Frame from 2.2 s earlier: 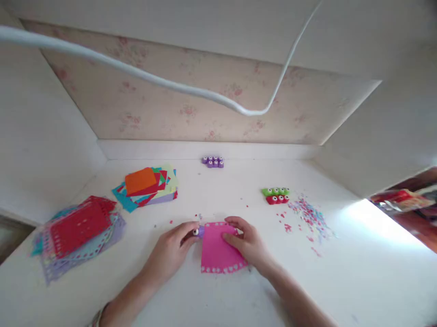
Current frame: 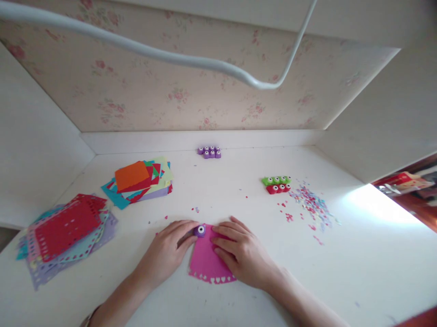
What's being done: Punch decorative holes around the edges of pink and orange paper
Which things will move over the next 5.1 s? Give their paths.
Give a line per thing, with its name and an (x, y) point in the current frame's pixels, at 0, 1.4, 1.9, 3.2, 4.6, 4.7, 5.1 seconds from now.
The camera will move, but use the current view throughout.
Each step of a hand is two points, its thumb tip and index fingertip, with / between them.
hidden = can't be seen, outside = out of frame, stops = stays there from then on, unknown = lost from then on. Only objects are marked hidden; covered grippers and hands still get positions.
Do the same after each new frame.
purple craft punch: (200, 231) (201, 232) (201, 231) (202, 232) (180, 238) (193, 252) (225, 238)
left hand: (195, 236)/(199, 226) (196, 237)/(200, 227) (196, 236)/(200, 226) (203, 221)/(205, 226) (181, 245)/(179, 222) (191, 259)/(191, 230) (201, 257)/(203, 238)
right hand: (218, 248)/(208, 247) (219, 246)/(205, 238) (218, 247)/(206, 240) (218, 248)/(207, 241) (218, 252)/(207, 237) (216, 263)/(207, 237) (230, 242)/(221, 232)

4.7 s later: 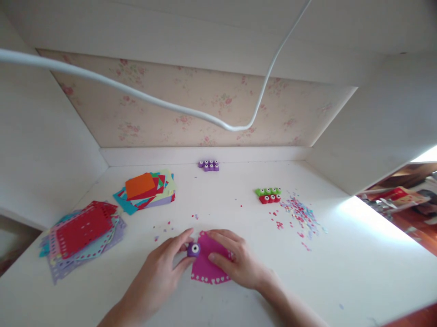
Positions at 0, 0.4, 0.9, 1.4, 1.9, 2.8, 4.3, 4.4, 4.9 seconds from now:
pink paper sheet: (210, 258) (210, 258) (210, 258) (210, 258) (211, 245) (227, 235) (224, 233) (223, 234) (221, 235)
purple craft punch: (193, 250) (221, 238) (275, 184) stops
purple craft punch: (206, 168) (206, 168) (206, 168) (206, 168) (206, 168) (206, 168) (197, 228) stops
left hand: (192, 256)/(192, 230) (200, 255)/(202, 237) (198, 270)/(208, 267) (202, 272)/(209, 262) (204, 269)/(212, 261) (201, 245)/(209, 234) (195, 231)/(198, 221) (196, 232)/(199, 222) (199, 232)/(203, 222)
right hand: (212, 257)/(205, 236) (224, 240)/(217, 232) (274, 182)/(276, 182) (249, 194)/(248, 195) (220, 236)/(218, 226) (229, 222)/(229, 213) (228, 225)/(223, 219) (227, 227)/(223, 222) (226, 228)/(222, 222)

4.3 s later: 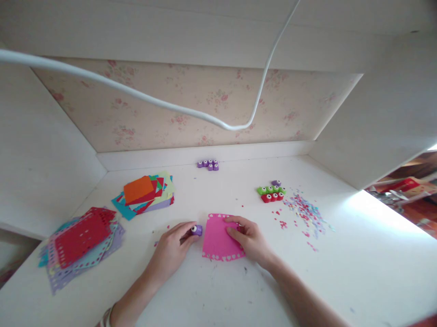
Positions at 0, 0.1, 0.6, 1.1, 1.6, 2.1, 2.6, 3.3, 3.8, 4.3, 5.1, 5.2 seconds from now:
pink paper sheet: (223, 238) (222, 239) (221, 241) (221, 242) (219, 246) (214, 246) (214, 247) (214, 250) (214, 253) stops
purple craft punch: (197, 231) (197, 230) (199, 232) (200, 234) (202, 236) (202, 237) (203, 236) (203, 239) (203, 240) (203, 239) (203, 239) (198, 240)
left hand: (195, 235)/(197, 224) (196, 236)/(198, 225) (198, 236)/(202, 226) (199, 238)/(203, 227) (201, 241)/(204, 228) (198, 242)/(201, 230) (198, 241)/(202, 231) (196, 247)/(200, 235) (197, 244)/(202, 236) (199, 245)/(202, 233) (204, 233)/(202, 244) (198, 233)/(198, 243)
right hand: (228, 228)/(224, 222) (227, 230)/(223, 224) (226, 231)/(222, 225) (226, 232)/(221, 227) (224, 237)/(217, 228) (223, 252)/(215, 244) (222, 253)/(215, 246) (222, 253)/(216, 245) (222, 255)/(216, 247) (222, 254)/(216, 247) (222, 259)/(215, 252) (223, 260)/(215, 253)

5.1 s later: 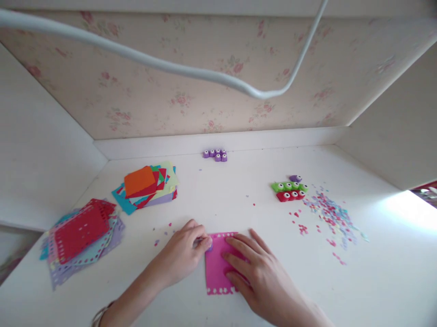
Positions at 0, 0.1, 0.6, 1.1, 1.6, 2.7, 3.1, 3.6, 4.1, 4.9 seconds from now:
purple craft punch: (207, 243) (201, 245) (190, 237) (241, 232) (291, 176) (288, 179) stops
purple craft punch: (224, 158) (224, 158) (224, 158) (224, 158) (224, 158) (224, 158) (224, 158) (224, 158) (227, 168) (196, 249)
left hand: (208, 238)/(206, 249) (201, 237)/(201, 248) (190, 244)/(196, 232) (211, 258)/(213, 235) (186, 260)/(189, 245) (186, 262)/(192, 251) (187, 260)/(191, 252) (182, 259)/(191, 253) (175, 254)/(185, 247) (195, 258)/(198, 242)
right hand: (229, 271)/(220, 260) (230, 272)/(221, 262) (231, 269)/(220, 247) (251, 234)/(242, 227) (292, 174)/(291, 175) (308, 179)/(305, 182) (305, 178)/(303, 182) (247, 168)/(244, 162) (224, 171)/(222, 166) (234, 254)/(231, 235)

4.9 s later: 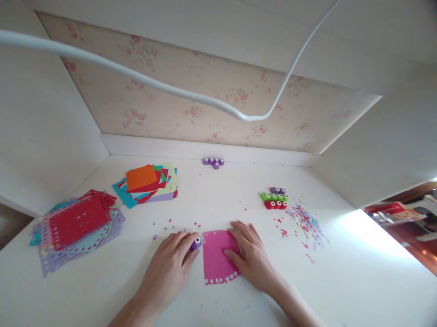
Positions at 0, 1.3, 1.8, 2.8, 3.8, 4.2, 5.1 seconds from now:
pink paper sheet: (221, 257) (224, 256) (217, 259) (214, 262) (214, 263) (214, 266) (219, 264)
purple craft punch: (195, 243) (203, 247) (204, 248) (204, 242) (204, 243) (200, 242) (187, 240)
left hand: (195, 250)/(199, 236) (198, 253)/(204, 241) (200, 255)/(204, 240) (198, 244)/(201, 238) (206, 243)/(204, 246) (202, 245)/(202, 248) (182, 239)/(183, 239)
right hand: (229, 250)/(227, 233) (229, 244)/(229, 228) (227, 261)/(220, 238) (225, 263)/(217, 241) (224, 262)/(218, 241) (226, 263)/(218, 243) (190, 265)/(182, 245)

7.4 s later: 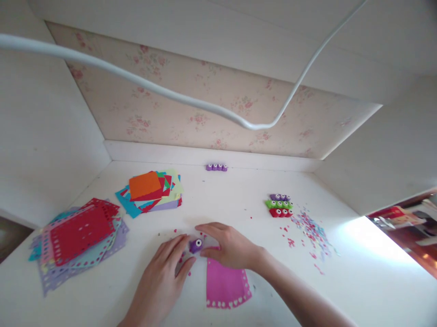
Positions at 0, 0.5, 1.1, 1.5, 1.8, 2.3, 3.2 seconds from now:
purple craft punch: (196, 245) (197, 246) (203, 260) (205, 262) (207, 265) (207, 270) (210, 274)
left hand: (192, 258)/(190, 237) (199, 252)/(200, 240) (203, 263)/(208, 248) (206, 266)/(212, 251) (206, 269)/(215, 254) (207, 275)/(211, 259) (208, 273)/(211, 263)
right hand: (205, 253)/(197, 229) (234, 263)/(228, 247) (238, 255)/(236, 241) (237, 255)/(236, 241) (236, 258)/(234, 244) (234, 272)/(227, 251) (232, 274)/(223, 257)

